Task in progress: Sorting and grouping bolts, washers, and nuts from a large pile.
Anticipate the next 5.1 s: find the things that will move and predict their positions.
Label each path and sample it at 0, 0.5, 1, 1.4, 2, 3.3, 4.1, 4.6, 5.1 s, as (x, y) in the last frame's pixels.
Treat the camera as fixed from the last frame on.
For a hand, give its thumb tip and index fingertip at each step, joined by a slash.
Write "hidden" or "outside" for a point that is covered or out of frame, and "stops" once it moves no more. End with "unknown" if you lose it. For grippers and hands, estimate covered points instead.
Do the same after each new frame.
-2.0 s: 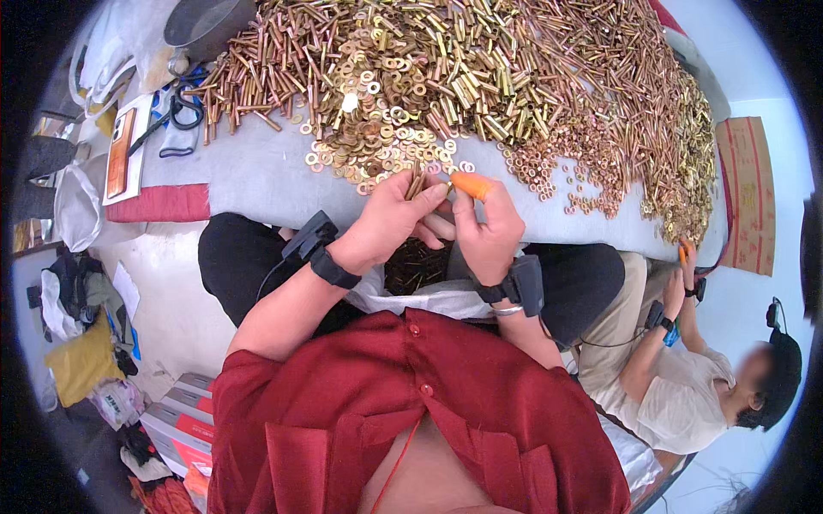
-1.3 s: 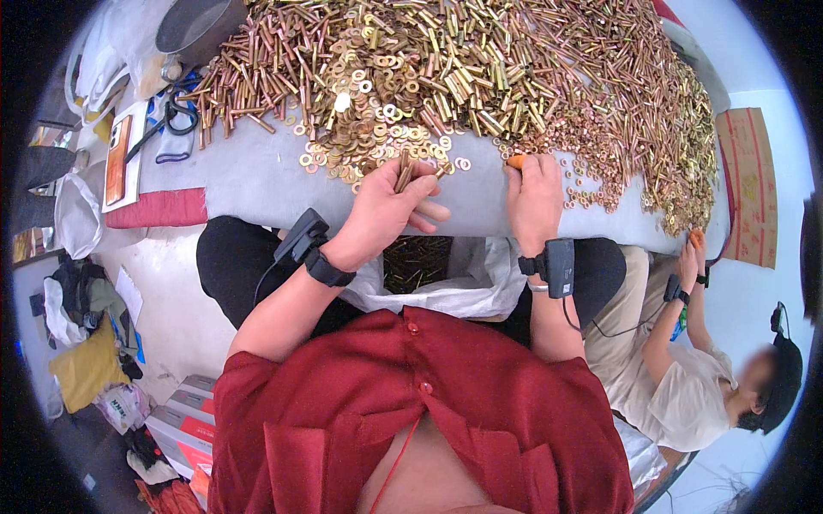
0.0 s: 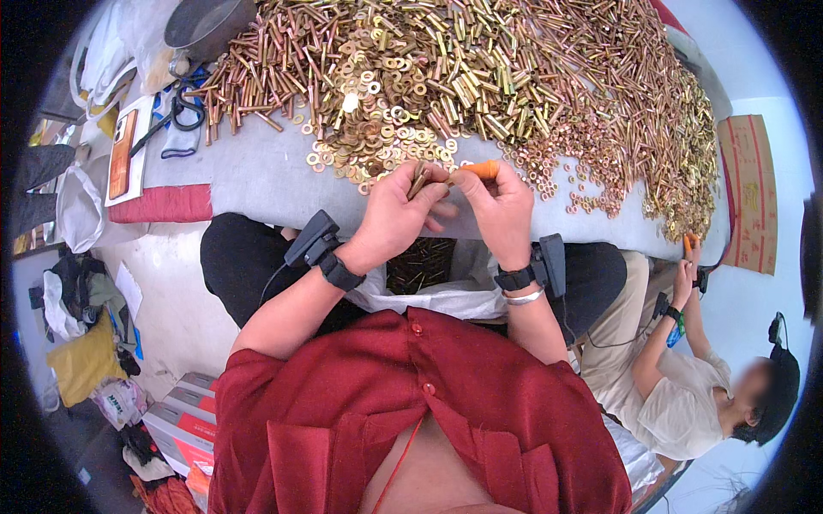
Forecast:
bunch of brass-coloured bolts: (418, 182) (409, 175) (432, 203) (415, 172) (430, 200) (415, 182) (427, 186) (428, 184) (424, 180)
brass-coloured anchor bolt: (445, 182) (439, 174) (454, 246) hidden hidden hidden hidden hidden hidden
brass-coloured anchor bolt: hidden hidden hidden hidden (453, 204) (441, 183) (448, 185) stops
brass-coloured metal sleeve: hidden hidden (441, 125) (470, 146) hidden hidden hidden hidden hidden
left hand: (441, 184)/(444, 176) (434, 174)/(441, 168) (453, 208)/(461, 207) (430, 174)/(442, 179) (451, 211)/(455, 210) (435, 187)/(436, 181) stops
right hand: (465, 173)/(460, 167) (531, 169)/(469, 167) (445, 140)/(453, 126) (471, 159)/(473, 142) (474, 210)/(472, 196) (503, 172)/(514, 168) (463, 187)/(465, 171) stops

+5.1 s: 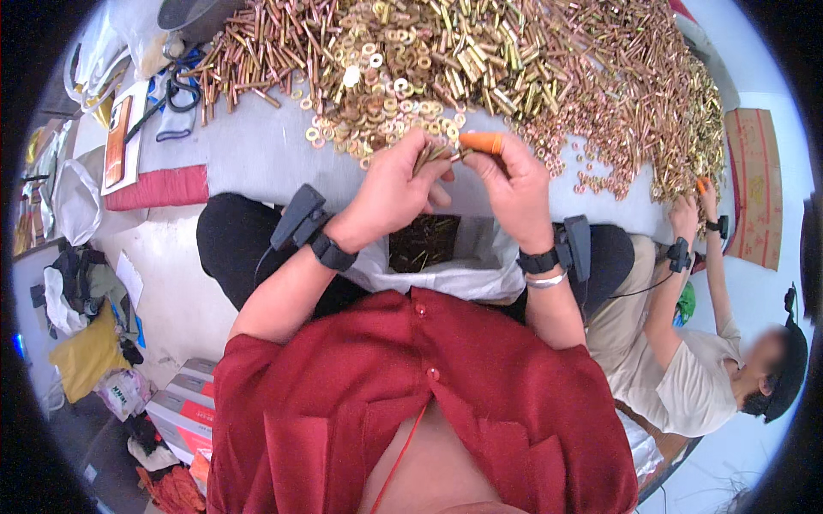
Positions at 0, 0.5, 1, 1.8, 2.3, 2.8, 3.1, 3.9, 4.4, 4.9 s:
bunch of brass-coloured bolts: (430, 155) (429, 154) (433, 154) (417, 146) (414, 145) (428, 154) (426, 155) (417, 156) (424, 161) (413, 158)
brass-coloured metal sleeve: hidden hidden hidden hidden hidden (446, 99) (477, 122) hidden hidden hidden
right hand: (471, 159)/(470, 144) (472, 156)/(471, 141) (470, 155)/(474, 144) (524, 139)/(469, 133) (542, 135)/(472, 134) (450, 105)/(459, 88) (474, 128)/(480, 118) (480, 134)/(489, 128) (460, 163)/(466, 157) (506, 142)/(514, 132)

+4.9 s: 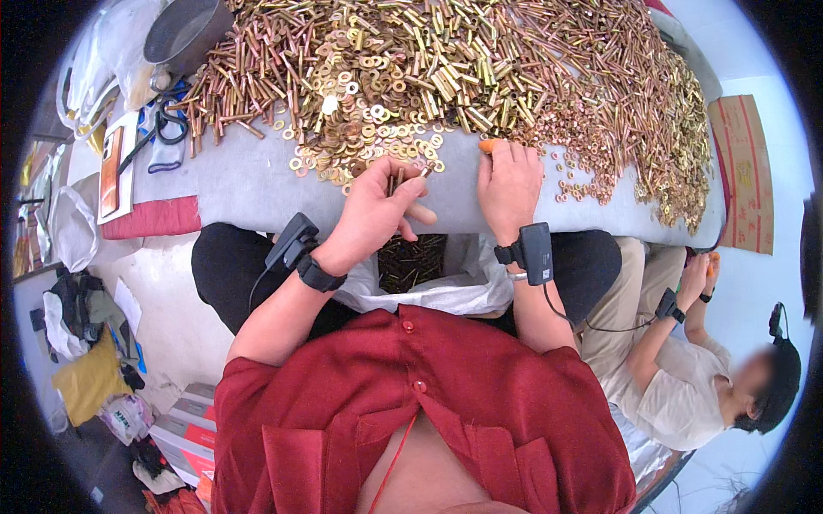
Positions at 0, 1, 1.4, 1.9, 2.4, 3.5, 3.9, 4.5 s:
brass-coloured anchor bolt: (423, 173) (434, 178) (436, 177) (431, 166) (454, 226) hidden hidden hidden
brass-coloured anchor bolt: hidden hidden hidden hidden (435, 191) (428, 168) (423, 189) (429, 170)
left hand: (421, 179)/(419, 177) (427, 189)/(423, 180) (428, 186)/(424, 178) (419, 173)/(423, 169) (439, 196)/(453, 196) (417, 179)/(415, 178) (428, 189)/(431, 187) (424, 179)/(427, 176)
right hand: (485, 158)/(492, 147) (449, 178)/(447, 165) (452, 166)/(453, 158) (520, 161)/(451, 156) (482, 131)/(492, 112) (466, 165)/(464, 152) (449, 190)/(445, 173) (453, 171)/(461, 168)

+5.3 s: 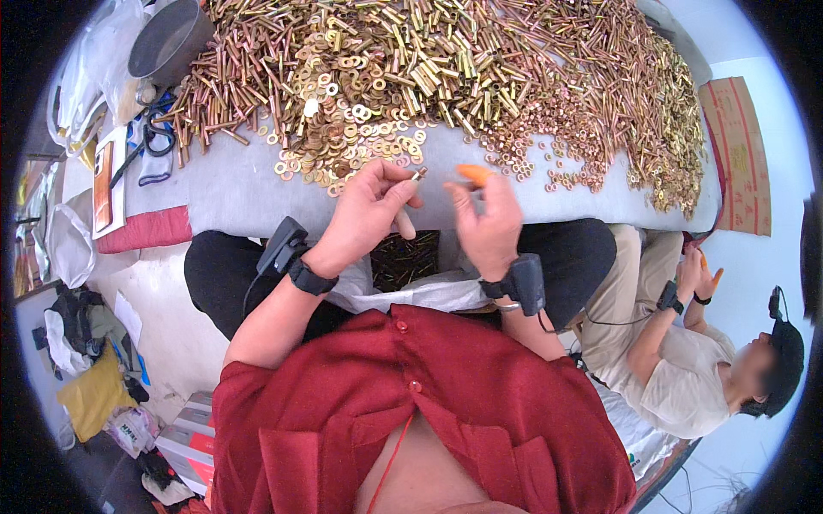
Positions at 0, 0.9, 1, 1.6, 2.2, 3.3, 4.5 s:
brass-coloured anchor bolt: (417, 176) (421, 187) (420, 188) (423, 175) (441, 196) (448, 198) (425, 179)
small hex nut: hidden (427, 186) (427, 185) (430, 169) (447, 195) (452, 197) hidden
left hand: (413, 187)/(411, 181) (414, 195)/(411, 188) (414, 194)/(411, 189) (416, 182)/(412, 175) (428, 195)/(425, 190) (433, 198)/(431, 195) (417, 190)/(422, 191)
right hand: (450, 190)/(458, 180) (435, 183)/(436, 173) (436, 182)/(437, 173) (447, 162)/(421, 173) (505, 161)/(443, 173) (497, 176)/(451, 181) (445, 164)/(448, 159)

